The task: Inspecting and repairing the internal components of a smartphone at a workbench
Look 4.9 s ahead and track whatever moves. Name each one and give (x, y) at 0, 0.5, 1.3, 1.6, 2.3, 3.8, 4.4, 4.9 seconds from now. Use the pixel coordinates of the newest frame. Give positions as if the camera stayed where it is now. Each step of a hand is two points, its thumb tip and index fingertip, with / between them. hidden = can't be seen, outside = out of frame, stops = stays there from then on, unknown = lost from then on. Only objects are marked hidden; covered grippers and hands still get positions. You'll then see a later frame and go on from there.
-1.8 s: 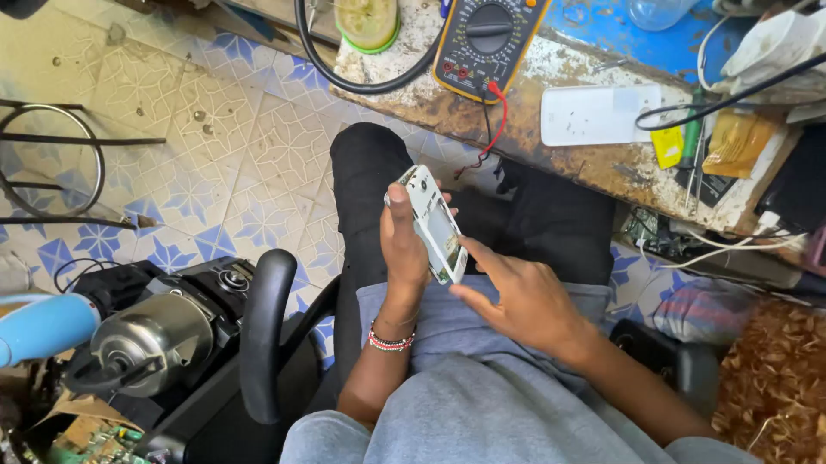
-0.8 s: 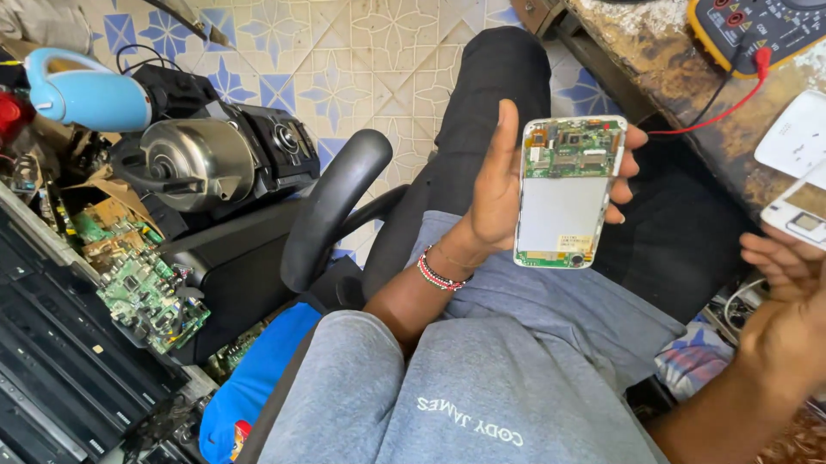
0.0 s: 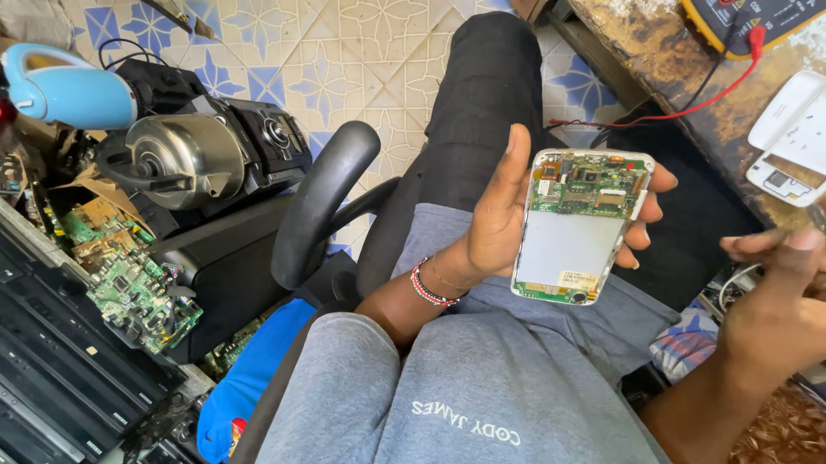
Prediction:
opened smartphone with exposed circuit board: (580, 227) (599, 245) (602, 245) (604, 245) (601, 255) (597, 270) (566, 245) (567, 226)
small white side-button strip: (639, 205) (658, 219) (660, 219) (661, 223) (665, 235) (787, 201) (820, 197) hidden
left hand: (515, 130)/(662, 181) (551, 158)/(617, 230) (558, 163)/(673, 200) (563, 153)/(678, 205) (567, 148)/(687, 221) (637, 270)/(657, 244) (598, 222)/(622, 195) (596, 173)/(633, 170)
right hand: (811, 232)/(747, 247) (657, 231)/(687, 222) (654, 230)/(663, 234) (659, 237)/(663, 244) (673, 248)/(668, 256) (815, 204)/(803, 222) outside outside

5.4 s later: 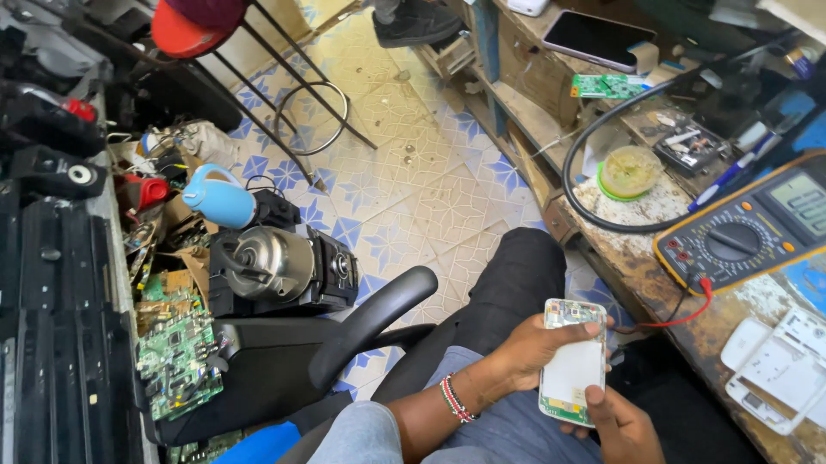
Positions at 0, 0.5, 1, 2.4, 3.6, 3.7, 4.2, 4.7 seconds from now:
opened smartphone with exposed circuit board: (573, 362) (586, 365) (603, 366) (622, 371) (611, 376) (612, 377) (616, 364) (635, 392)
left hand: (598, 328)/(611, 322) (601, 328)/(608, 336) (546, 275)/(582, 295) (498, 205)/(508, 203) (446, 222)/(458, 197) (470, 217)/(476, 203) (556, 286)/(558, 271) (611, 349)/(616, 318)
right hand: (594, 385)/(565, 405) (595, 379)/(584, 367) (612, 378)/(602, 368) (636, 392)/(616, 371) (622, 397)/(610, 371) (623, 397)/(609, 371) (628, 386)/(611, 367) (644, 410)/(633, 396)

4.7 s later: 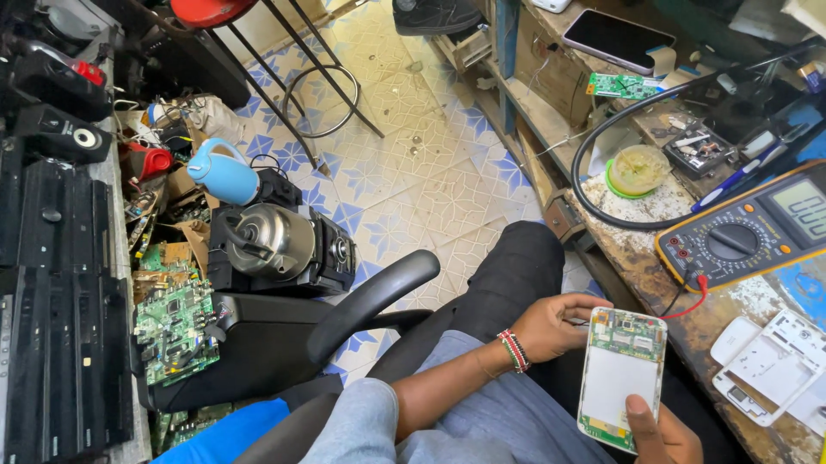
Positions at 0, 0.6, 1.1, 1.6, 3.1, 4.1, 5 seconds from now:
opened smartphone with exposed circuit board: (622, 379) (623, 383) (621, 403) (620, 403) (604, 386) (632, 402) (611, 429)
left hand: (602, 337)/(608, 309) (590, 339)/(597, 336) (470, 273)/(473, 279) (463, 281)/(461, 292) (511, 306)/(451, 274) (514, 431)/(477, 333) (644, 414)/(655, 397)
right hand: (629, 395)/(620, 383) (632, 401)/(622, 387) (629, 418)/(619, 406) (638, 423)/(609, 416) (616, 405)/(599, 389) (645, 427)/(625, 409) (619, 445)/outside

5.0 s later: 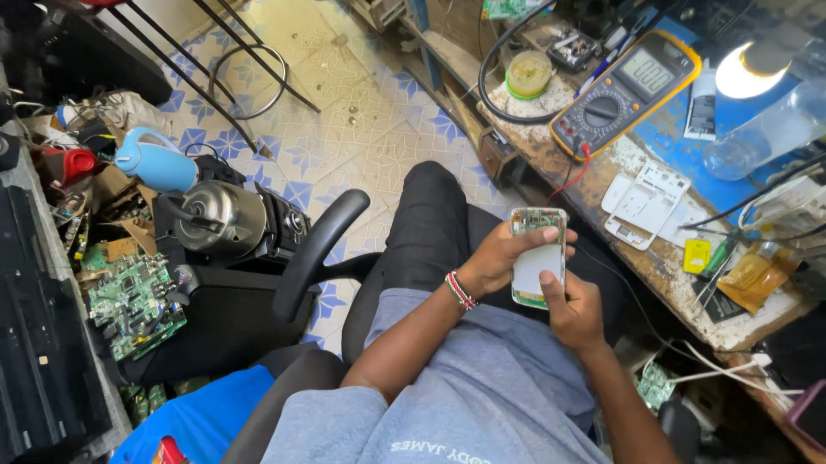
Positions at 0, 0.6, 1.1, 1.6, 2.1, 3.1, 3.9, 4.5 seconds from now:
opened smartphone with exposed circuit board: (538, 258) (540, 261) (546, 256) (547, 255) (544, 255) (543, 256) (552, 257) (569, 250)
left hand: (558, 232)/(567, 225) (563, 256)/(568, 229) (565, 253)/(553, 205) (562, 251)/(552, 210) (561, 252)/(549, 211) (561, 247)/(546, 214) (552, 222)/(553, 208) (523, 203)/(524, 193)
right hand: (545, 266)/(549, 302) (545, 276)/(551, 306) (550, 268)/(554, 299) (550, 265)/(554, 297) (548, 266)/(552, 297) (543, 269)/(549, 297) (556, 265)/(560, 300) (576, 259)/(573, 296)

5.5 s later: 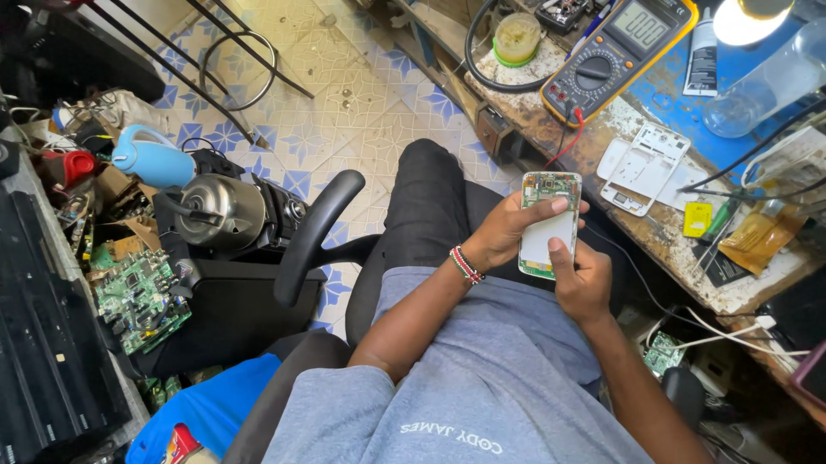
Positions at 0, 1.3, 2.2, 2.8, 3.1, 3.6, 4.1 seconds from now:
left hand: (570, 200)/(576, 196) (556, 195)/(564, 191) (557, 198)/(561, 194) (553, 198)/(564, 189) (551, 196)/(557, 190) stops
right hand: (555, 235)/(553, 269) (542, 235)/(547, 270) (541, 236)/(546, 269) (548, 242)/(543, 255) (546, 240)/(538, 248) (543, 241)/(539, 253) (545, 241)/(544, 259)

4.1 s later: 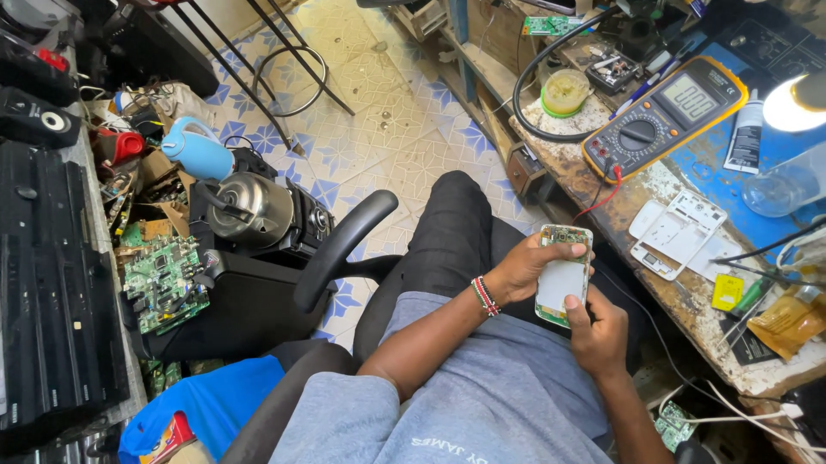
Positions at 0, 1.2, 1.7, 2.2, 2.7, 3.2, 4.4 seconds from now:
opened smartphone with exposed circuit board: (563, 275) (581, 287) (582, 290) (576, 290) (575, 288) (561, 272) (565, 269)
left hand: (587, 250)/(587, 244) (592, 276)/(600, 267) (595, 276)/(601, 262) (597, 274)/(597, 259) (597, 271)/(596, 255) (577, 248)/(575, 235) (586, 246)/(582, 230)
right hand: (571, 292)/(567, 309) (599, 286)/(611, 289) (604, 285)/(613, 288) (596, 283)/(606, 286) (595, 282)/(602, 286) (565, 288)/(576, 288) (561, 284)/(568, 302)

